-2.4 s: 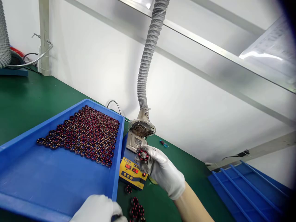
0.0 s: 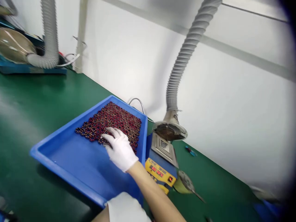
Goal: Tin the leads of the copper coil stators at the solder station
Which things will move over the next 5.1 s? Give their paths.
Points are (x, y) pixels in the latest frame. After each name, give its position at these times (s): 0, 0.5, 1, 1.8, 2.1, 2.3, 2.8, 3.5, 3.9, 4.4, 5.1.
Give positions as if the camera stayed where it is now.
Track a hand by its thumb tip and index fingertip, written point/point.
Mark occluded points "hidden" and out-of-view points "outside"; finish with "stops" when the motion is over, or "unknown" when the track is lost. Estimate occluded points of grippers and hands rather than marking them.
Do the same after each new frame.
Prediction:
copper coil stator ring: hidden (161, 209) (211, 196) (214, 201) (207, 198) (207, 194) (202, 193) (198, 191) (198, 189) (208, 197) (205, 193)
left hand: outside outside (190, 213)/(203, 190) (213, 201)/(226, 200) (216, 205)/(234, 199) (225, 201)/(221, 199) (204, 199)/(225, 194) (202, 200)/(228, 201) (196, 199)/(218, 186) (215, 198)/(228, 203) (207, 203)/(227, 191)
right hand: (107, 146)/(103, 138) (157, 204)/(155, 204) (224, 209)/(215, 190) (246, 217)/(240, 201) (204, 183)/(198, 180) (206, 189)/(200, 181) (220, 202)/(202, 181) (220, 204)/(199, 183) (219, 201)/(201, 183) (224, 209)/(204, 183) (223, 201)/(211, 185)

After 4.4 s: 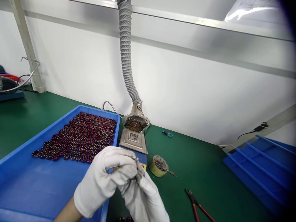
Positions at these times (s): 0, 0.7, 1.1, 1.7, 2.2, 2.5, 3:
copper coil stator ring: (136, 171) (135, 168) (133, 171) (130, 176) (133, 178) (135, 178) (136, 175)
left hand: (132, 170)/(138, 169) (132, 177)/(138, 159) (134, 176)/(137, 172) (124, 160)/(126, 167) (123, 172)/(124, 171) (125, 181)/(132, 171) (134, 174)/(138, 159)
right hand: (140, 176)/(135, 159) (142, 169)/(137, 159) (136, 174)/(131, 164) (138, 175)/(133, 162) (139, 180)/(132, 163) (137, 173)/(135, 164) (129, 177)/(136, 193)

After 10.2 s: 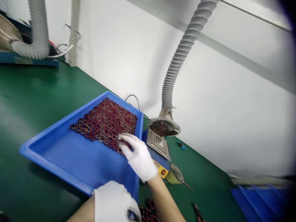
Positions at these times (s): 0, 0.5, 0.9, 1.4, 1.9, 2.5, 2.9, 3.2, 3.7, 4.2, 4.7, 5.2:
copper coil stator ring: (146, 184) (146, 186) (195, 182) (204, 200) (195, 182) (192, 189) (197, 189) (180, 185) (193, 192) (190, 185) (199, 191) (192, 190)
left hand: outside/(141, 221) (137, 220)/outside (192, 197)/(212, 185) (207, 201)/(231, 205) (206, 190)/(216, 184) (209, 187)/(218, 196) (203, 197)/(233, 195) (194, 171)/(205, 179) (198, 185)/(218, 192) (212, 187)/(224, 178) (209, 183)/(206, 167) (210, 183)/(205, 173)
right hand: (123, 145)/(118, 140) (149, 188)/(146, 188) (196, 190)/(203, 175) (232, 210)/(233, 210) (210, 191)/(203, 176) (203, 179)/(198, 176) (221, 198)/(203, 180) (196, 178)/(189, 175) (205, 188)/(190, 177) (196, 189)/(213, 199) (198, 191)/(219, 212) (190, 192)/(210, 210)

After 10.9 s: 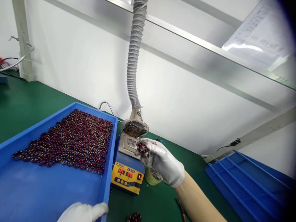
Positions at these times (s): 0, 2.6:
copper coil stator ring: (142, 148) (130, 166)
right hand: (145, 142)/(140, 144) (135, 164)/(129, 159)

